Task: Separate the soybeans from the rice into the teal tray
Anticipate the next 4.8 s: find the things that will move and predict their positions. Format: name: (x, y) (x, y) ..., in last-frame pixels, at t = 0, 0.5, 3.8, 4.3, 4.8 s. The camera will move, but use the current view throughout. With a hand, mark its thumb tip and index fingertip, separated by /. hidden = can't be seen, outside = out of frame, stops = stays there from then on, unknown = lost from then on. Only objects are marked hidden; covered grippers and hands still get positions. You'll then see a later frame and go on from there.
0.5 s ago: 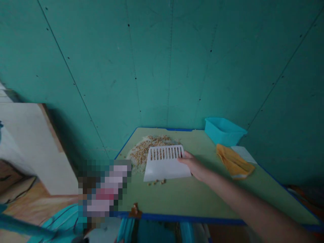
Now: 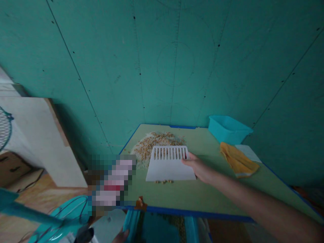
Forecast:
white slotted plastic scraper: (171, 163) (173, 172) (181, 176) (181, 183) (182, 186)
shallow teal tray: hidden (167, 241) outside outside outside
right hand: (180, 160)/(178, 156) (183, 169)/(181, 164) (195, 176)/(195, 174) (195, 181)/(194, 179) (197, 187)/(198, 188)

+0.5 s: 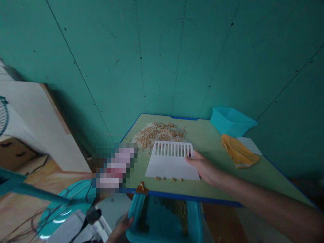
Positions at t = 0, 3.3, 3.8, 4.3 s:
white slotted plastic scraper: (173, 161) (181, 165) (180, 171) (181, 174)
shallow teal tray: (166, 221) (170, 230) (171, 228) (173, 228)
left hand: (132, 215)/(143, 202) (134, 218)/(136, 207) (136, 216)/(143, 206) (139, 215)/(147, 203)
right hand: (184, 158)/(182, 153) (195, 165)/(195, 163) (195, 170)/(194, 168) (197, 175)/(197, 176)

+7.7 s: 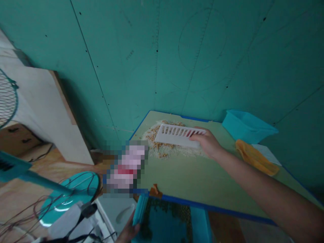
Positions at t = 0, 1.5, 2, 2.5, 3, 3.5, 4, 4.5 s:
white slotted plastic scraper: (178, 136) (187, 154) (192, 159) (190, 160) (195, 165) (202, 164) (210, 172) (213, 184)
shallow teal tray: (171, 223) hidden hidden hidden (179, 231) stops
yellow soybeans: (163, 140) (173, 135) stops
right hand: (190, 139)/(187, 135) (201, 156)/(196, 151) (206, 160)/(203, 157) (204, 161)/(201, 158) (210, 166)/(207, 164) (217, 167)/(213, 163) (224, 176)/(221, 173) (228, 191)/(223, 189)

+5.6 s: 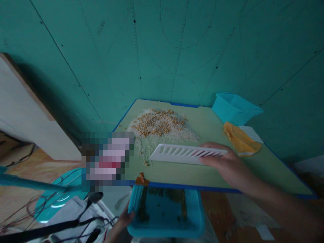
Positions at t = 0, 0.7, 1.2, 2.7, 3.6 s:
white slotted plastic scraper: (186, 155) (175, 161) (179, 166) (166, 143) (170, 163)
shallow teal tray: (166, 212) (161, 212) (161, 212) (157, 213) (157, 212)
left hand: (130, 209)/(140, 196) (125, 210)/(138, 194) (126, 211)/(138, 194) (122, 214)/(132, 194) (122, 214)/(130, 192)
right hand: (199, 159)/(196, 157) (188, 161)/(184, 161) (193, 167)/(189, 167) (178, 146)/(174, 141) (185, 163)/(180, 162)

